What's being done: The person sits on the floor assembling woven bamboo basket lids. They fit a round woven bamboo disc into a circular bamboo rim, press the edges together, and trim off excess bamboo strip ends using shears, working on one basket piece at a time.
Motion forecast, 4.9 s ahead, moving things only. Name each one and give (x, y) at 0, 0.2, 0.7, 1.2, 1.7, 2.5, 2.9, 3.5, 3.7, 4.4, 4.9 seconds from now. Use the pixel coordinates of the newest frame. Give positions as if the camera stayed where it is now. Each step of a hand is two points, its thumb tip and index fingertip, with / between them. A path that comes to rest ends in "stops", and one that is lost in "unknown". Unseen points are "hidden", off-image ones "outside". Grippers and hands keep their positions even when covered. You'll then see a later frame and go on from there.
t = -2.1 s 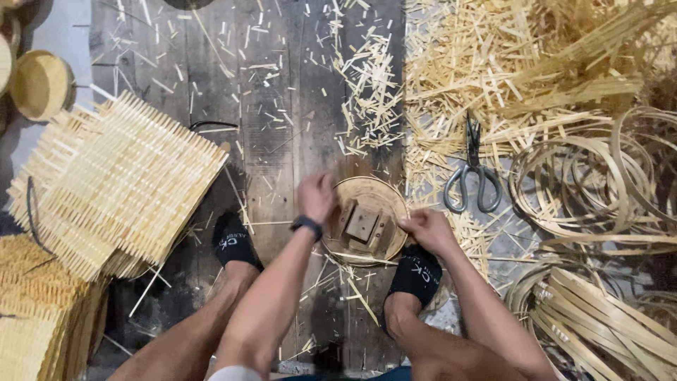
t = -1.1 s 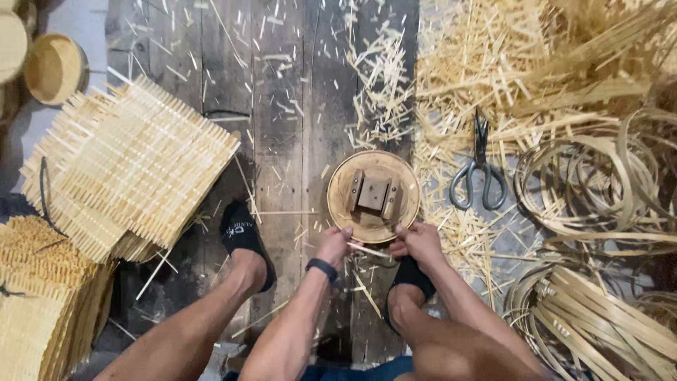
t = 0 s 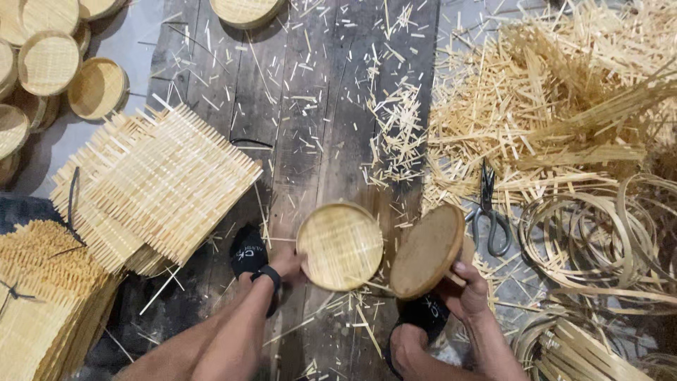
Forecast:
round wooden mold with block handle: (427, 252) (428, 250) (379, 220) (368, 218) (369, 213) hidden hidden hidden hidden hidden hidden
round woven bamboo basket lid: (340, 247) (336, 166) (323, 10) stops
woven bamboo mat: (177, 183) (177, 183) (177, 183) (172, 178) (163, 151) (370, 223) (356, 227) (372, 222) stops
thin bamboo rim hoop: hidden hidden hidden hidden hidden hidden hidden (627, 207) (426, 269) (413, 327) (389, 227)
left hand: (314, 249)/(313, 240) (316, 191)/(317, 191) (344, 205)/(339, 197) (219, 212)/(189, 180) (177, 183)/(178, 166) (329, 216)/(326, 210) (318, 227)/(310, 220) (362, 197)/(354, 176) (366, 173)/(393, 184) (370, 209)/(370, 248) (324, 185)/(350, 188)
right hand: (457, 266)/(434, 249) (459, 264)/(436, 250) (412, 233)/(398, 230) (404, 241)/(398, 248) (410, 239)/(402, 246) (403, 227)/(411, 221) (484, 231)/(513, 229) outside/(669, 276) (507, 356)/(501, 346) (374, 264)/(385, 252) (436, 199)/(436, 186)

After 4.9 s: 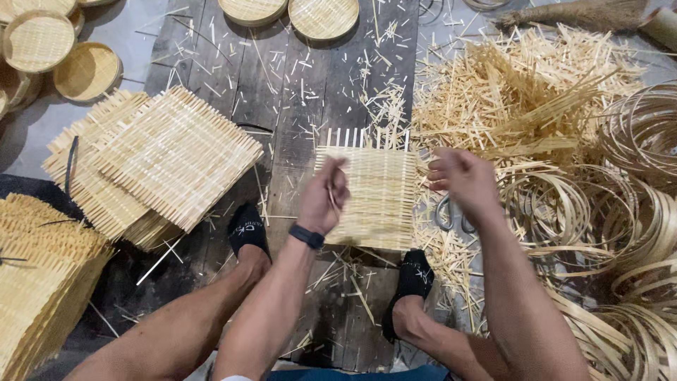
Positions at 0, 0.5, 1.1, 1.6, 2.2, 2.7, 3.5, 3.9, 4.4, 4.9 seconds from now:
round wooden mold with block handle: hidden hidden hidden hidden hidden hidden hidden (363, 196) (350, 208) (355, 207)
thin bamboo rim hoop: (386, 193) (375, 197) (362, 202) (360, 204) (359, 207) (371, 200) (362, 204) (365, 191) (352, 206) (355, 204)
dark metal shears: (453, 206) (453, 206) (453, 206) (453, 206) (453, 206) (453, 206) (453, 206) (453, 206) (454, 193) (460, 210)
left hand: (330, 157)/(352, 161) (327, 161)/(323, 164) (321, 196)/(316, 193) (324, 193)/(316, 190) (321, 193)/(314, 188) (362, 164)/(364, 162) (358, 156)/(350, 166) (369, 172)/(353, 164) (362, 229)/(341, 193) (372, 223)/(360, 191)
right hand: (426, 166)/(423, 159) (427, 172)/(410, 173) (400, 195)/(405, 187) (398, 199)/(402, 193) (381, 210)/(397, 191) (345, 235)/(347, 206) (386, 159)/(386, 184) (442, 170)/(450, 172) (440, 217)/(463, 207) (444, 228)/(446, 239)

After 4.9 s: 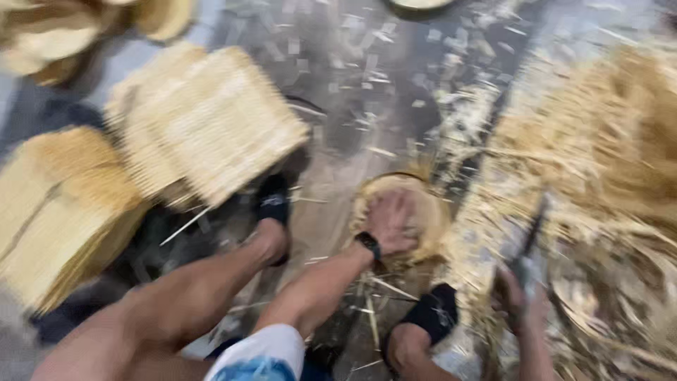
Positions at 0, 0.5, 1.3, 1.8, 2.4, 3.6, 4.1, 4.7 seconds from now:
round wooden mold with block handle: (400, 216) (403, 223) (409, 235) (407, 237) (404, 234) (400, 235) (403, 239) (404, 240)
woven bamboo mat: (400, 216) (404, 223) (410, 238) (406, 239) (406, 234) (403, 235) (405, 240) (406, 240)
thin bamboo rim hoop: (400, 216) (403, 223) (408, 237) (404, 238) (403, 234) (400, 235) (403, 239) (404, 240)
dark metal shears: (527, 259) (472, 257) (475, 245) (465, 239) (463, 236) (468, 244) (460, 233) (467, 237)
left hand: (413, 243)/(410, 202) (407, 249)/(415, 196) (417, 269)/(427, 220) (396, 269)/(427, 231) (424, 257)/(431, 221) (414, 259)/(418, 213) (397, 270)/(432, 236) (417, 272)/(424, 225)
right hand: (498, 273)/(497, 285) (450, 264)/(456, 278) (478, 255)/(491, 248) (465, 249)/(489, 242) (468, 248)/(484, 244) (466, 247)/(475, 248) (458, 250)/(485, 242) (471, 249)/(487, 243)

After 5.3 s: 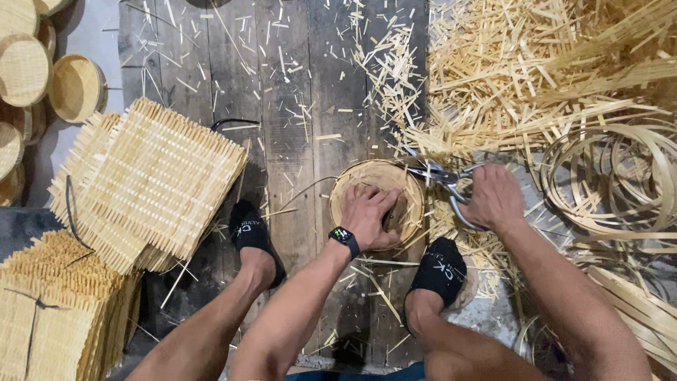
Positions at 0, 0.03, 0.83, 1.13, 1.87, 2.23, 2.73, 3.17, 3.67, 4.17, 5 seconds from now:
round wooden mold with block handle: (378, 205) (377, 206) (376, 207) (376, 207) (388, 217) (383, 212) (384, 206) (383, 200) (403, 186) (447, 196) (419, 181)
woven bamboo mat: (378, 205) (377, 206) (377, 208) (376, 207) (388, 217) (383, 212) (384, 207) (383, 201) (393, 176) (336, 81) outside
thin bamboo rim hoop: (378, 205) (377, 206) (377, 208) (376, 207) (388, 217) (383, 212) (384, 207) (383, 201) (393, 176) (336, 81) outside
woven bamboo mat: (165, 178) (165, 178) (165, 178) (165, 178) (165, 178) (165, 178) (165, 178) (165, 178) (165, 178) (165, 178) (128, 158)
dark metal shears: (445, 178) (445, 178) (455, 181) (437, 187) (495, 166) stops
left hand: (392, 235)/(398, 188) (393, 236)/(399, 188) (376, 246)/(402, 212) (372, 250)/(401, 217) (391, 173)/(384, 171) (349, 168)/(344, 166) (342, 199)/(344, 194) (357, 221)/(362, 218) (364, 180)/(364, 175) (317, 132)/(318, 128) (144, 161)/(138, 150)
right hand: (451, 196)/(481, 175) (451, 197)/(482, 177) (468, 190)/(476, 181) (446, 194)/(465, 187) (423, 196)/(426, 196) (421, 208)/(424, 204) (423, 210)/(419, 209) (415, 221)/(418, 222) (413, 204)/(416, 186) (469, 202)/(476, 211) (443, 194)/(444, 177)

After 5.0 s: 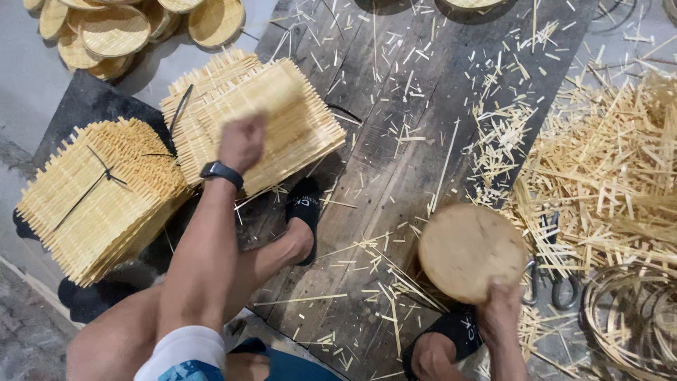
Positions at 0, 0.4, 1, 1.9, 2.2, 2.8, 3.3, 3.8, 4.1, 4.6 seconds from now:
woven bamboo mat: (259, 111) (446, 225) (429, 242) (440, 244) stops
thin bamboo rim hoop: hidden hidden hidden outside outside outside outside outside (527, 222) (479, 227)
left hand: (265, 119)/(262, 108) (405, 258)/(431, 252) (378, 225)/(372, 215) (368, 194)/(353, 170) (389, 202)/(376, 177) (490, 264)/(493, 242) (550, 301)/(549, 322) (497, 237)/(477, 289) (426, 179)/(445, 195) (415, 168)/(413, 188)
right hand: (493, 275)/(497, 261) (505, 263)/(484, 251) (474, 265)/(488, 261) outside outside outside (587, 375)/(626, 358) (490, 306)/(501, 292) (668, 285)/(599, 265) (583, 272)/(542, 256)

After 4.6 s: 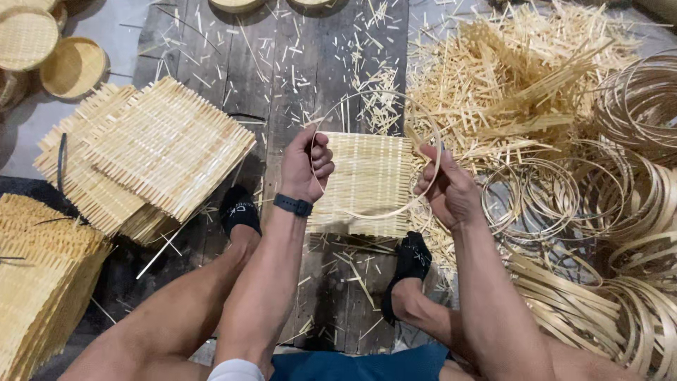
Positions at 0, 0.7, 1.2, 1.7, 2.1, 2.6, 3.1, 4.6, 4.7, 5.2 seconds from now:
round wooden mold with block handle: hidden hidden hidden hidden hidden hidden hidden (356, 198) (357, 198) (372, 193)
woven bamboo mat: (358, 185) (358, 185) (358, 185) (358, 185) (358, 185) (373, 181) (360, 195) (360, 194) (361, 193) (376, 186)
thin bamboo rim hoop: (376, 155) (357, 190) (357, 190) (358, 188) (358, 194) (368, 195) (359, 203) (356, 198) (357, 198) (370, 192)
left hand: (313, 129)/(317, 145) (316, 179)/(311, 176) (316, 182)/(311, 183) (318, 182)/(313, 181) (320, 185)/(313, 181) (356, 156)/(357, 154) (356, 156)/(353, 163) (368, 218)/(361, 182) (370, 218)/(358, 180) (380, 218)/(361, 169)
right hand: (449, 155)/(423, 157) (401, 182)/(403, 176) (395, 186)/(399, 181) (395, 184)/(400, 180) (392, 189)/(396, 185) (335, 233)/(341, 198) (371, 157)/(370, 166) (449, 206)/(454, 193) (455, 209)/(455, 199) (476, 214)/(480, 204)

